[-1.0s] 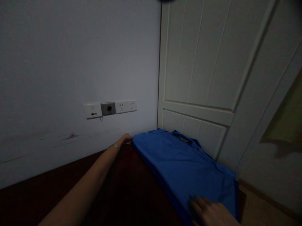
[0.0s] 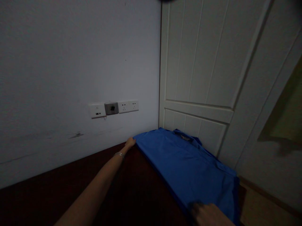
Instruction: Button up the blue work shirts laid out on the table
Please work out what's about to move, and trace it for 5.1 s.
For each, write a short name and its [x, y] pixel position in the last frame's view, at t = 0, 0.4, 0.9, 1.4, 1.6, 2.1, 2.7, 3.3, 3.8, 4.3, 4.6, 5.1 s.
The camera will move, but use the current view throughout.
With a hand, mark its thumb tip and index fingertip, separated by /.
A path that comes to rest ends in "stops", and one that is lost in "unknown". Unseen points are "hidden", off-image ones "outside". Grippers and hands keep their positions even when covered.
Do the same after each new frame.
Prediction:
blue work shirt with reflective stripe: [189, 168] [186, 162] stops
left hand: [136, 140]/[135, 143] [125, 147]/[126, 146] [72, 176]/[77, 172] [24, 221]/[33, 209] [52, 208]/[61, 194] [66, 202]/[71, 193] [72, 198]/[72, 193] [73, 198]/[73, 192] [72, 198]/[73, 193] [83, 179]/[83, 178] [113, 153]/[114, 154] [136, 145]/[135, 145]
right hand: [198, 214]/[196, 220] [154, 181]/[158, 183] [115, 181]/[118, 181] [94, 193]/[99, 184] [95, 192]/[100, 182] [96, 191]/[100, 181] [98, 190]/[101, 180] [98, 190]/[100, 181] [98, 190]/[100, 181] [130, 187]/[125, 178] [169, 192]/[161, 182] [190, 216]/[176, 198]

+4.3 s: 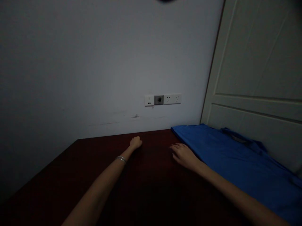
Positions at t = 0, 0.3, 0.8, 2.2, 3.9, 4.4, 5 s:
blue work shirt with reflective stripe: [234, 160] [234, 160] [234, 160] [230, 164] [231, 145] [214, 126] [216, 113]
left hand: [141, 142]/[140, 142] [158, 132]/[158, 133] [176, 131]/[175, 132] [176, 132]/[176, 134] [178, 117]/[177, 117] [164, 93]/[164, 91] [159, 86]/[159, 83]
right hand: [175, 154]/[170, 148] [210, 171]/[201, 162] [231, 197]/[216, 178] [247, 212]/[230, 189] [269, 147]/[267, 147] outside outside

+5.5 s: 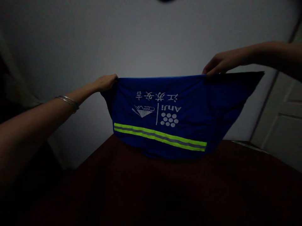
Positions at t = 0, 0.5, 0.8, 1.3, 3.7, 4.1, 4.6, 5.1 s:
blue work shirt with reflective stripe: [170, 114] [145, 121] [142, 125] [144, 119] [147, 165] stops
left hand: [115, 81]/[113, 80] [90, 90]/[89, 87] [97, 97]/[100, 93] [100, 109]/[104, 108] [133, 122]/[133, 121] [145, 133]/[146, 130] [119, 139]/[116, 135] [117, 139]/[117, 136]
right hand: [214, 61]/[219, 75] [173, 79]/[184, 88] [166, 93]/[168, 93] [168, 107]/[166, 105] [170, 141]/[171, 140] [171, 142]/[172, 139] [171, 143]/[169, 138] [170, 143]/[169, 139]

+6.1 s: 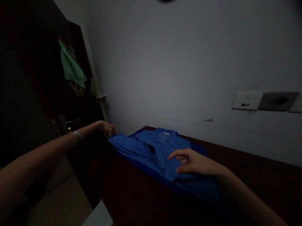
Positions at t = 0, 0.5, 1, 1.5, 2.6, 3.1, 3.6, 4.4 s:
blue work shirt with reflective stripe: [160, 157] [154, 175] [151, 165] [155, 162] [154, 152] [160, 166] [160, 163] [157, 160]
left hand: [110, 137]/[117, 138] [95, 160]/[100, 158] [129, 135]/[133, 136] [147, 131]/[150, 129] [142, 109]/[142, 109] [160, 121]/[158, 117] [160, 126]/[158, 123] [158, 140]/[156, 135]
right hand: [178, 173]/[169, 161] outside [179, 161]/[173, 163] [185, 138]/[185, 138] [193, 113]/[192, 110] [191, 128]/[187, 125] [178, 153]/[179, 150] [177, 146]/[178, 148]

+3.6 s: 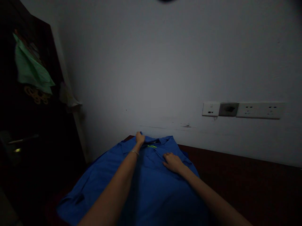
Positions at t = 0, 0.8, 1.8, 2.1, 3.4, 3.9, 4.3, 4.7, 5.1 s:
blue work shirt with reflective stripe: [146, 179] [143, 175] [144, 177] [143, 178] hidden [144, 179] [143, 177] [143, 172] [146, 170]
left hand: [144, 136]/[143, 133] [143, 151]/[140, 145] stops
right hand: [164, 162]/[164, 159] [162, 156]/[163, 157] [197, 139]/[197, 141] [159, 159]/[158, 153] [159, 162]/[157, 157] [159, 162]/[157, 157] [159, 161]/[157, 157] [160, 147]/[158, 149] [159, 140]/[158, 136]

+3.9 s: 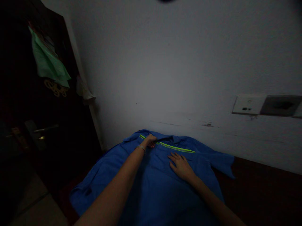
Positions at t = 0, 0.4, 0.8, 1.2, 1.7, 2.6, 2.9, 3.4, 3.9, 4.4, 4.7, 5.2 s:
blue work shirt with reflective stripe: [153, 179] [152, 176] [152, 171] [155, 170] [153, 170] stops
left hand: [158, 138]/[156, 140] [157, 136]/[156, 131] [155, 133]/[154, 127] [153, 136]/[154, 131] [160, 140]/[161, 142] [160, 139]/[161, 140] [161, 139]/[162, 139] [161, 138]/[162, 138] [161, 138]/[162, 139] [159, 142]/[161, 142] stops
right hand: [171, 163]/[168, 157] [171, 162]/[168, 157] [172, 146]/[170, 147] [171, 138]/[170, 132] [171, 139]/[169, 138] [164, 143]/[163, 142] [164, 143]/[163, 142] [163, 142]/[162, 141] [163, 144]/[163, 142] [163, 143]/[163, 143] [163, 143]/[162, 142] [162, 143]/[161, 141]

